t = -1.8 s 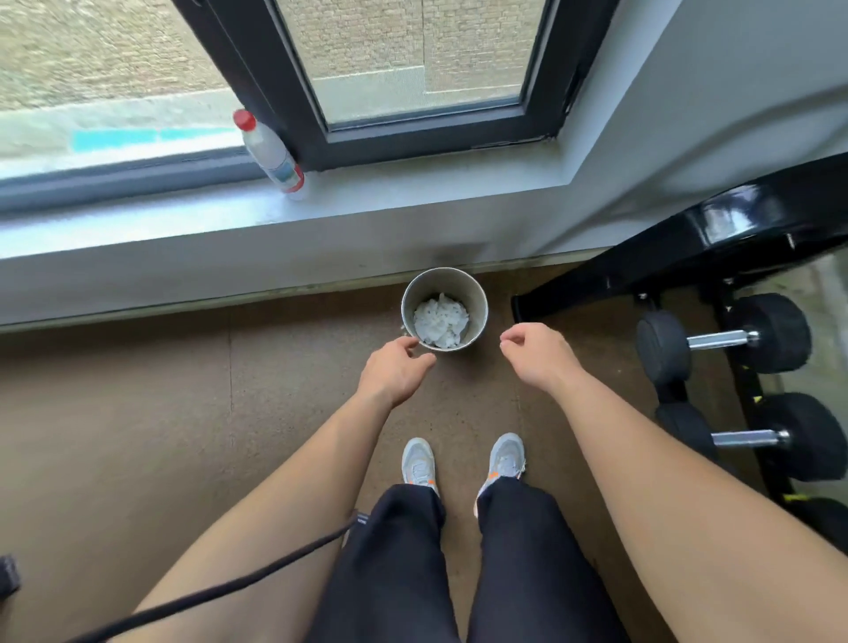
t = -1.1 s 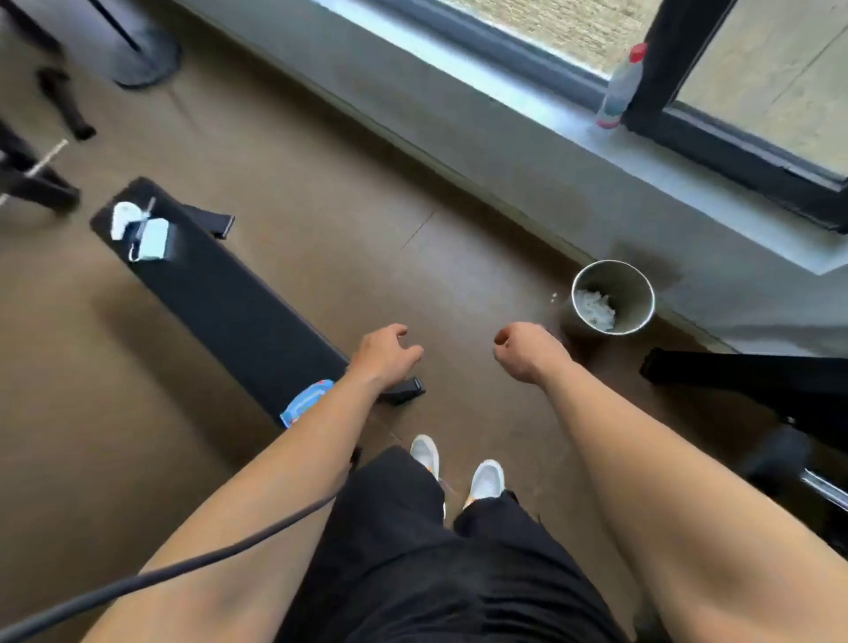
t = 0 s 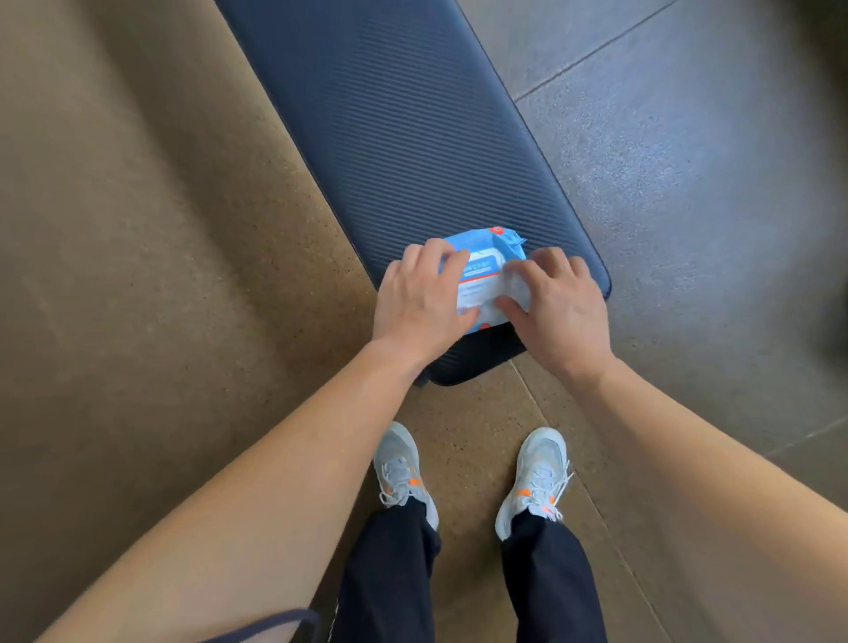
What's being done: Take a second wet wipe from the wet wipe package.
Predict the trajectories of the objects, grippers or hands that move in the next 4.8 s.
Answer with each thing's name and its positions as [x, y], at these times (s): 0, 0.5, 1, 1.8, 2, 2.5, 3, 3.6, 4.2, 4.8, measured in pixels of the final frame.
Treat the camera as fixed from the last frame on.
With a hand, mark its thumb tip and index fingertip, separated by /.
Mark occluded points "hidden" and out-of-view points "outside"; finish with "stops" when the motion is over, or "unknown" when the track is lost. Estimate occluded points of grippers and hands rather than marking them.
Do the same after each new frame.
blue and white wet wipe package: [480, 276] [483, 283] [467, 291] [471, 288] [468, 291] [468, 289] [469, 290] [459, 293] stops
left hand: [470, 312]/[455, 263] [479, 328]/[453, 277] [421, 241]/[422, 229] [471, 302]/[457, 285] [469, 300]/[449, 289] [462, 304]/[451, 273] [464, 301]/[470, 276] [441, 319]/[441, 313] [447, 309]/[433, 307] [456, 303]/[434, 303]
right hand: [505, 302]/[515, 273] [501, 312]/[513, 276] [501, 311]/[510, 276] [489, 301]/[488, 289] [475, 287]/[481, 285] [478, 289]/[495, 278] [475, 293]/[481, 293] [465, 296]/[476, 295] [473, 289]/[484, 293] [468, 291]/[475, 282]

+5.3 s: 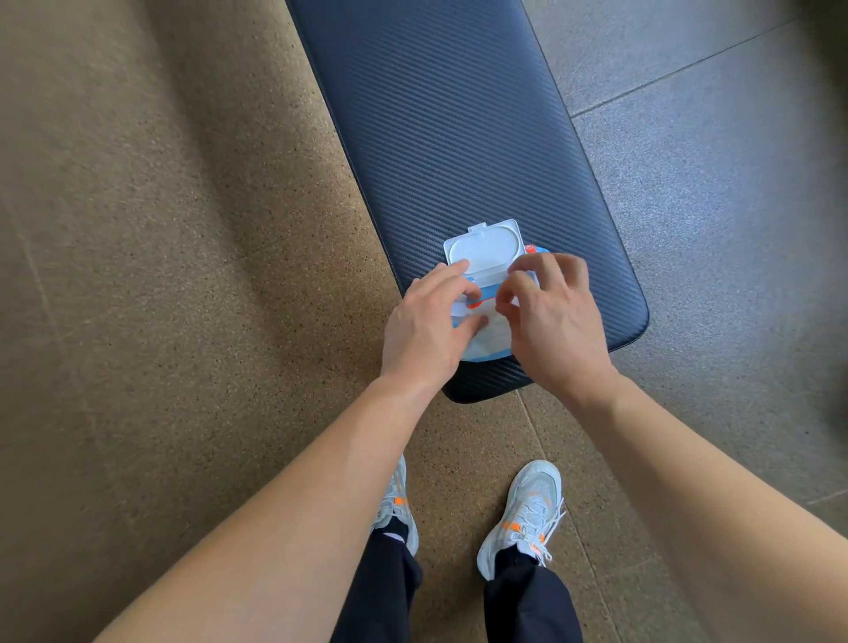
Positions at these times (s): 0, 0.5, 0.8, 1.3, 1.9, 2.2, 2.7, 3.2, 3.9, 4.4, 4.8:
blue and white wet wipe package: [486, 302] [483, 303] [492, 302] [496, 302] [501, 303] [496, 304] [504, 304] [515, 301] stops
white wet wipe: hidden hidden hidden hidden [518, 295] [497, 298] [520, 287] [618, 258] [542, 396] [574, 413] [593, 418]
left hand: [484, 315]/[475, 299] [482, 313]/[478, 298] [491, 316]/[483, 298] [493, 314]/[484, 299] [490, 316]/[483, 300] [491, 316]/[480, 301] [490, 316]/[483, 303] [502, 318]/[487, 294] [492, 301]/[475, 263] [496, 310]/[463, 245] [477, 300]/[478, 243]
right hand: [513, 298]/[510, 300] [512, 301]/[503, 305] [519, 301]/[514, 308] [507, 305]/[507, 281] [539, 283]/[532, 268] [510, 279]/[510, 275] [546, 259]/[550, 259] [647, 230]/[650, 249] [542, 367]/[507, 320] [541, 348]/[521, 286] [553, 347]/[536, 299]

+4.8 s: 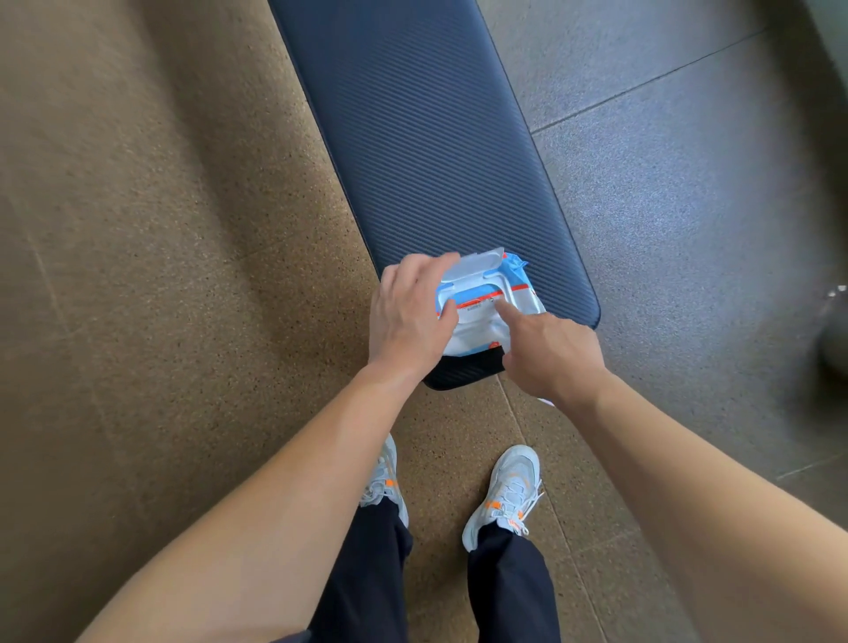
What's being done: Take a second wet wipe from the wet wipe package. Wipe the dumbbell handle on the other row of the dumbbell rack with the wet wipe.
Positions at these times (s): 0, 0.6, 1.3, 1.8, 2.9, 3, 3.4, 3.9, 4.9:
white wet wipe: [546, 400] [565, 390] hidden hidden hidden hidden hidden outside outside
left hand: [448, 301]/[449, 252] [553, 401]/[555, 358] unknown
right hand: [513, 341]/[501, 300] [583, 345]/[577, 352] unknown

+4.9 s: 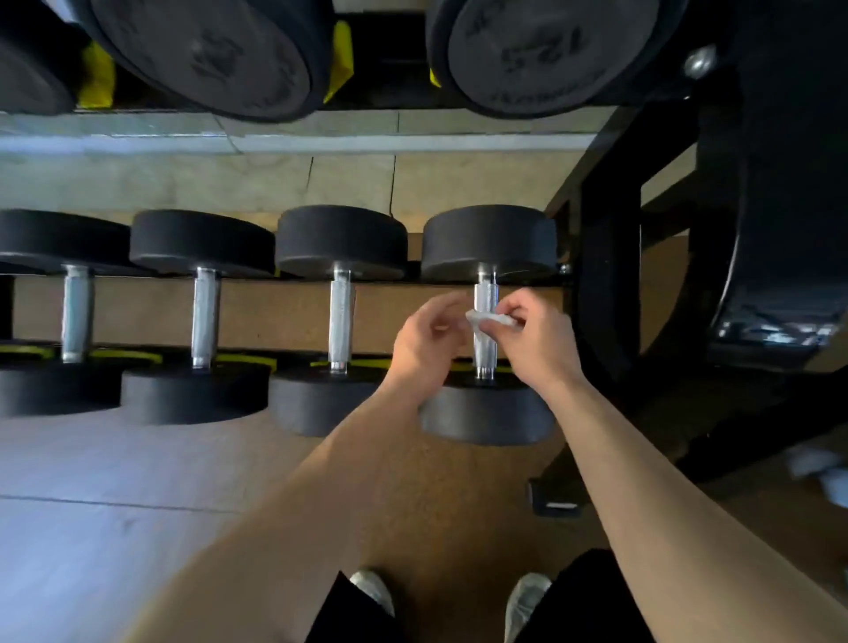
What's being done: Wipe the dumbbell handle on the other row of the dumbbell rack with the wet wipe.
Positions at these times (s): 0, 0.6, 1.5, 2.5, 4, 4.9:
white wet wipe: [490, 320] [486, 317] [484, 313] [502, 326] [484, 345] [494, 297]
left hand: [457, 327]/[471, 300] [474, 312]/[472, 305] [474, 318]/[477, 305] [501, 317]/[489, 315] [482, 344]/[475, 345] [489, 291]/[488, 286]
right hand: [478, 321]/[495, 312] [505, 314]/[493, 299] [491, 306]/[490, 300] [515, 306]/[506, 300] stops

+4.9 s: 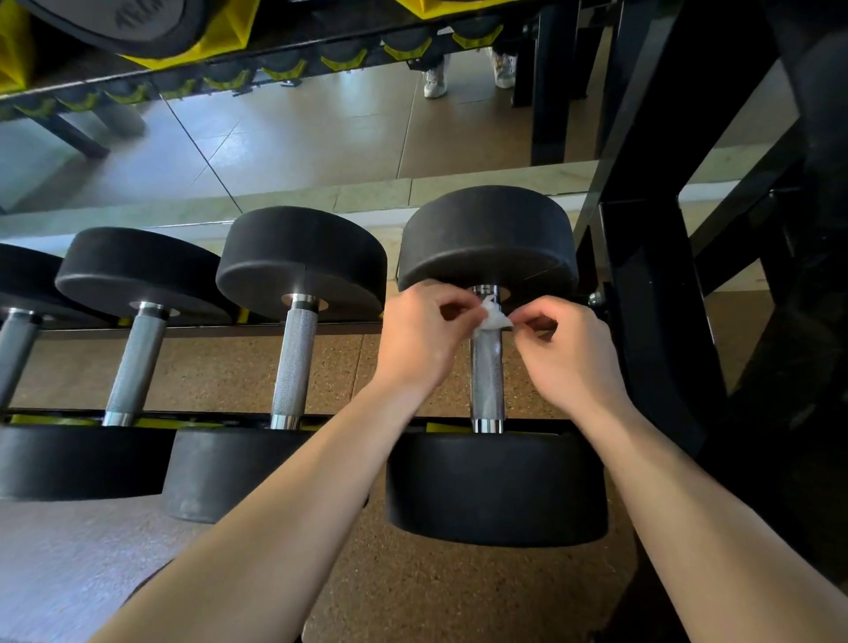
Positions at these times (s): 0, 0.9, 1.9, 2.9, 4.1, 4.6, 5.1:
white wet wipe: [493, 316] [503, 363] [496, 348] [501, 338] [483, 336] [496, 326] [505, 318]
left hand: [484, 307]/[483, 301] [497, 365]/[493, 360] [480, 351]/[478, 349] [423, 338]/[437, 331] [426, 345]/[443, 337] [439, 344]/[456, 342] [434, 341]/[453, 338]
right hand: [519, 322]/[505, 315] [525, 318]/[506, 311] [520, 336]/[506, 325] [490, 321]/[489, 314] [473, 321]/[477, 322] [490, 319]/[497, 318] [502, 315]/[500, 309]

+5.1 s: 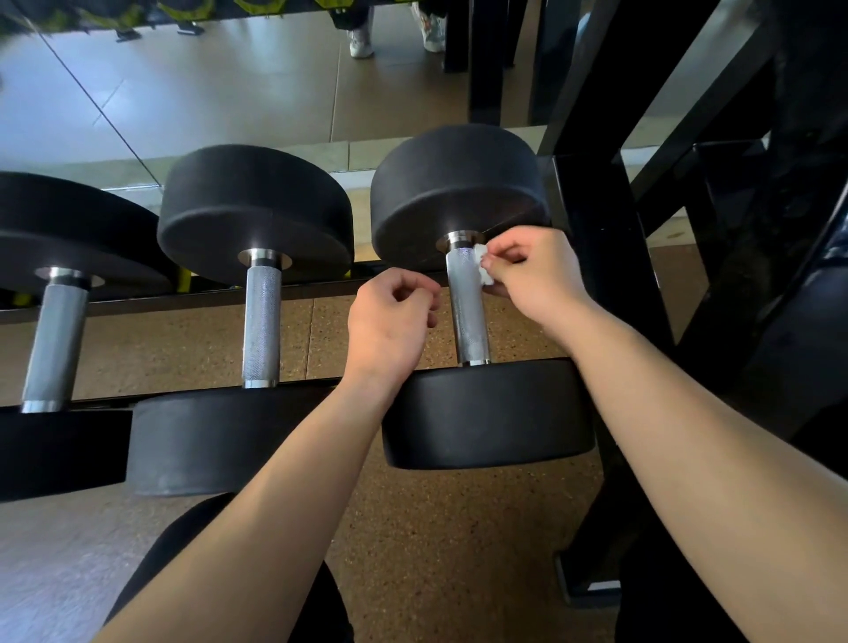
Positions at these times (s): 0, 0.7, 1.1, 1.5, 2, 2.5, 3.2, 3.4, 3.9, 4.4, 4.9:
white wet wipe: [484, 264] [481, 320] [470, 274] [474, 300] [462, 316] [442, 279] [459, 308] [461, 265] [457, 308] [453, 268] [477, 260]
left hand: [419, 289]/[439, 284] [421, 293]/[441, 289] [422, 294]/[440, 291] [426, 294]/[445, 291] [442, 302]/[451, 288] [459, 279]/[445, 264] [461, 308]/[459, 301] [465, 264]/[461, 257] [466, 305]/[456, 302] [453, 265]/[452, 258] [476, 259]/[476, 250]
right hand: [479, 262]/[479, 255] [464, 315]/[469, 305] [463, 268]/[463, 266] [460, 295]/[468, 289] [452, 316]/[459, 305] [508, 269]/[488, 256] [512, 284]/[492, 280] stops

